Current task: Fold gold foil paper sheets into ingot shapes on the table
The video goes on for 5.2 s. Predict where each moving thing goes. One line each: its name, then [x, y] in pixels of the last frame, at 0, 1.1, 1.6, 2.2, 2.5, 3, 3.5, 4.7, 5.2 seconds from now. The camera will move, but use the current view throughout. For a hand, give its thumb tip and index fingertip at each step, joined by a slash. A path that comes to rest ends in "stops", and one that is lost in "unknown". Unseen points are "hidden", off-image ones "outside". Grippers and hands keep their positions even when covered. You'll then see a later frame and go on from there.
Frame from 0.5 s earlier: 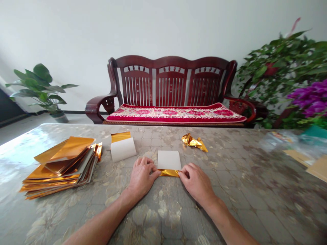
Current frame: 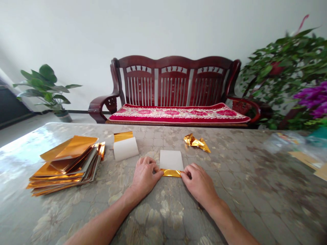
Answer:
left hand: [162, 171]/[160, 174] [160, 171]/[158, 175] [159, 170]/[158, 174] [159, 171]/[169, 165] [167, 177]/[175, 175] [168, 182]/[172, 177] [162, 184]/[164, 181] [160, 181]/[162, 182] [161, 181]/[162, 183]
right hand: [183, 172]/[186, 178] [183, 171]/[186, 177] [182, 171]/[185, 176] [182, 171]/[186, 176] [183, 171]/[185, 173] [177, 172]/[182, 167] [189, 174]/[185, 165] [188, 169]/[186, 164] [196, 179]/[188, 169]

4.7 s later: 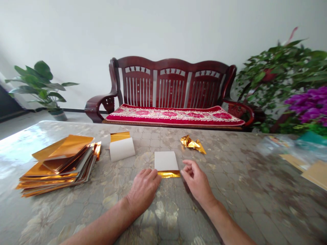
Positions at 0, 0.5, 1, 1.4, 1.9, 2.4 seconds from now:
left hand: [156, 182]/[158, 183] [156, 181]/[158, 183] [154, 180]/[160, 181] [158, 177]/[160, 179] [160, 179]/[162, 179] [163, 175]/[161, 175]
right hand: [184, 170]/[182, 164] [192, 180]/[184, 169] [190, 180]/[183, 171] [178, 176]/[172, 174] [177, 174]/[173, 174] [175, 173]/[173, 174]

